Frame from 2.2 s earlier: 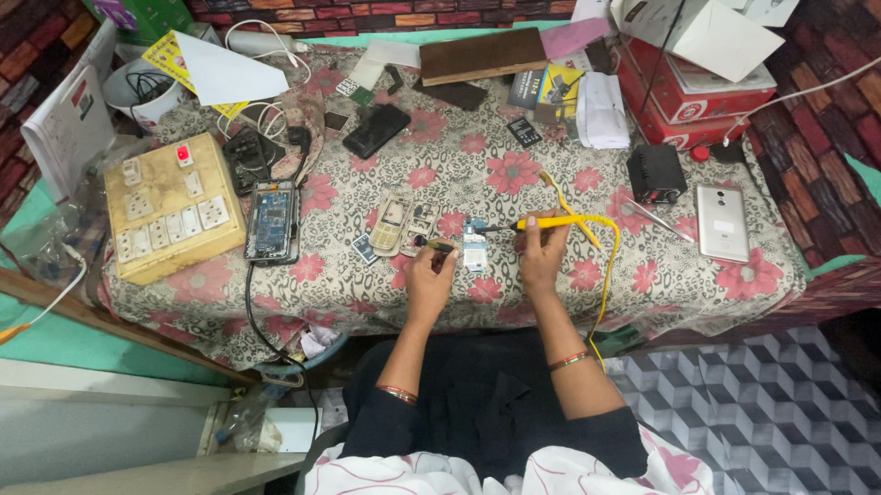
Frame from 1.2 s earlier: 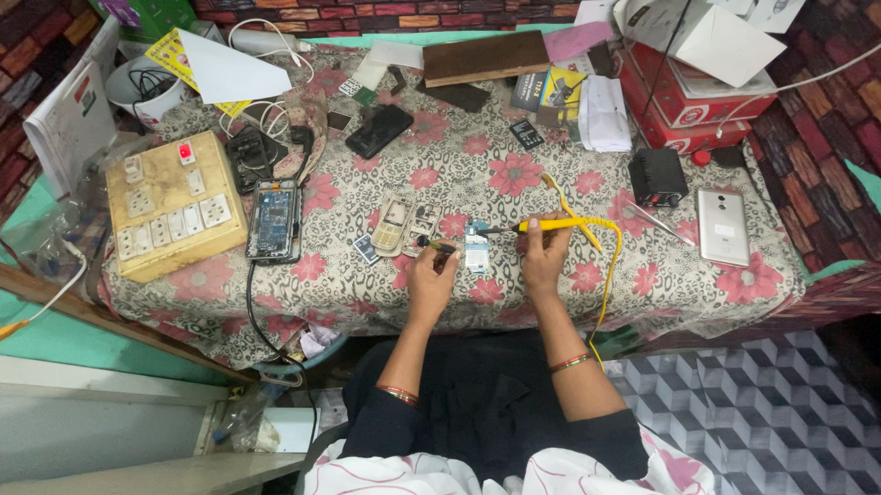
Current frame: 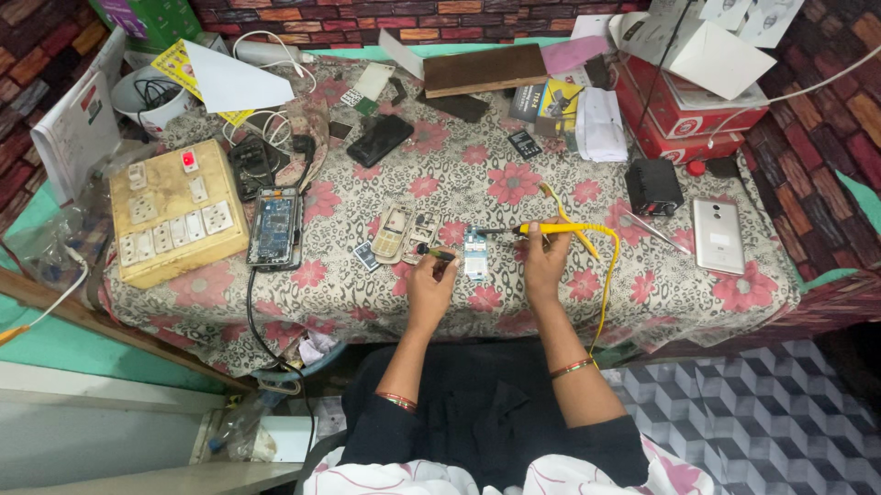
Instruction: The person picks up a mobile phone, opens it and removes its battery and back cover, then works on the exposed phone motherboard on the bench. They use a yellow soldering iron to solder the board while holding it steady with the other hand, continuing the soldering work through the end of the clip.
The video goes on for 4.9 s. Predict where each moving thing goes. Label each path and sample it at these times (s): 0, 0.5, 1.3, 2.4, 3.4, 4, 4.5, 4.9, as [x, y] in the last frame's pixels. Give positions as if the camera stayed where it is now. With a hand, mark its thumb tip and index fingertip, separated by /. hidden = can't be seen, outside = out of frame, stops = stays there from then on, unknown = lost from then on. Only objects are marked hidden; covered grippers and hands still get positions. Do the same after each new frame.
yellow soldering iron: [542, 228] [540, 226] [540, 228] [540, 226] [524, 236] [524, 236] [524, 235] [515, 249]
right hand: [536, 225]/[546, 221] [533, 223]/[545, 218] [534, 224]/[544, 221] [531, 225]/[544, 221] [510, 236]/[523, 228] [510, 236]/[521, 228] [512, 234]/[523, 228] [500, 247]/[511, 240]

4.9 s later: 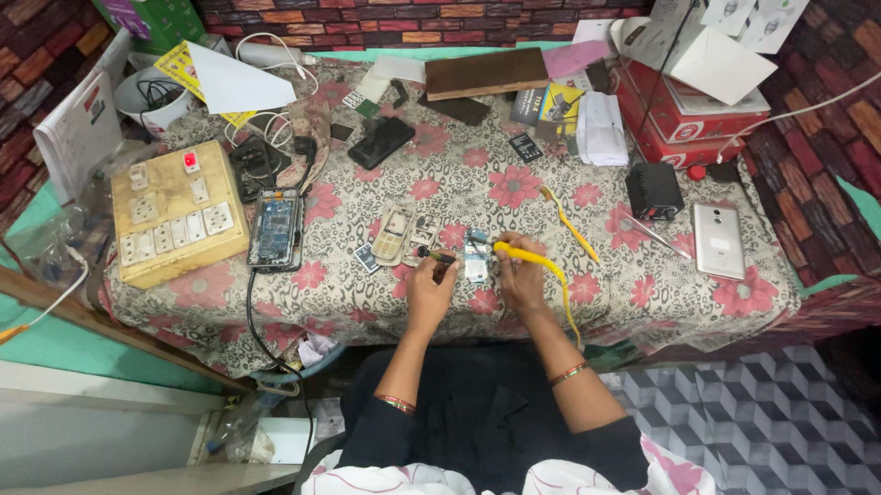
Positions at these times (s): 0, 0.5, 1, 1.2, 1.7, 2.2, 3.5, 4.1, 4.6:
yellow soldering iron: [515, 252] [504, 264] [517, 256] [525, 249] [530, 242] [533, 241] [533, 226] [546, 219] [543, 218]
right hand: [500, 250]/[511, 243] [485, 259]/[496, 254] [502, 253]/[510, 252] [516, 244]/[520, 242] [523, 239]/[530, 232] [524, 236]/[528, 233] [525, 224]/[534, 214] [543, 209]/[551, 205] [539, 208]/[546, 205]

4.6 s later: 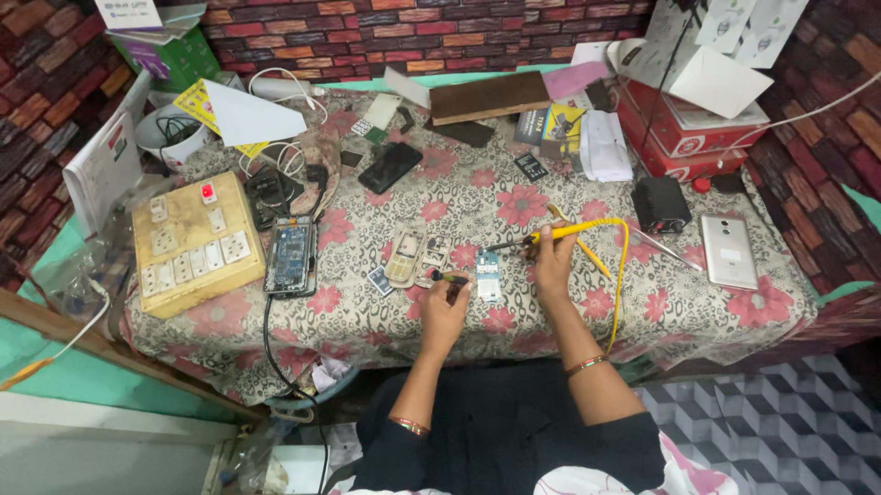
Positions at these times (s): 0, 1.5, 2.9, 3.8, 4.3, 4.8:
yellow soldering iron: [551, 234] [554, 237] [548, 249] [545, 249] [543, 248] [558, 256]
right hand: [547, 224]/[554, 221] [550, 226]/[557, 223] [541, 245]/[549, 241] [537, 243]/[544, 241] [535, 243]/[541, 242] [556, 244]/[564, 243]

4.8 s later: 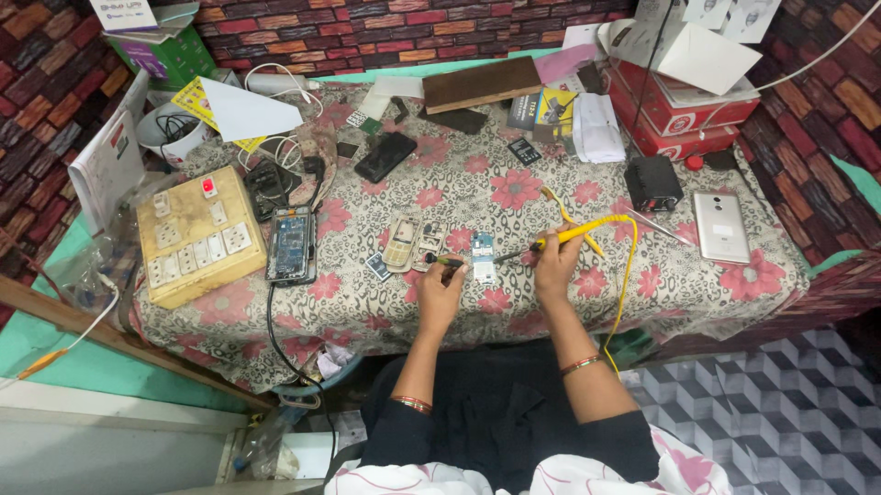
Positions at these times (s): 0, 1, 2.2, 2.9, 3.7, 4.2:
yellow soldering iron: [555, 239] [549, 240] [535, 243] [535, 242] [548, 229] [546, 229]
right hand: [552, 227]/[560, 226] [544, 232]/[552, 229] [528, 240]/[534, 237] [528, 240]/[532, 237] [543, 226]/[548, 224] [537, 227]/[542, 224]

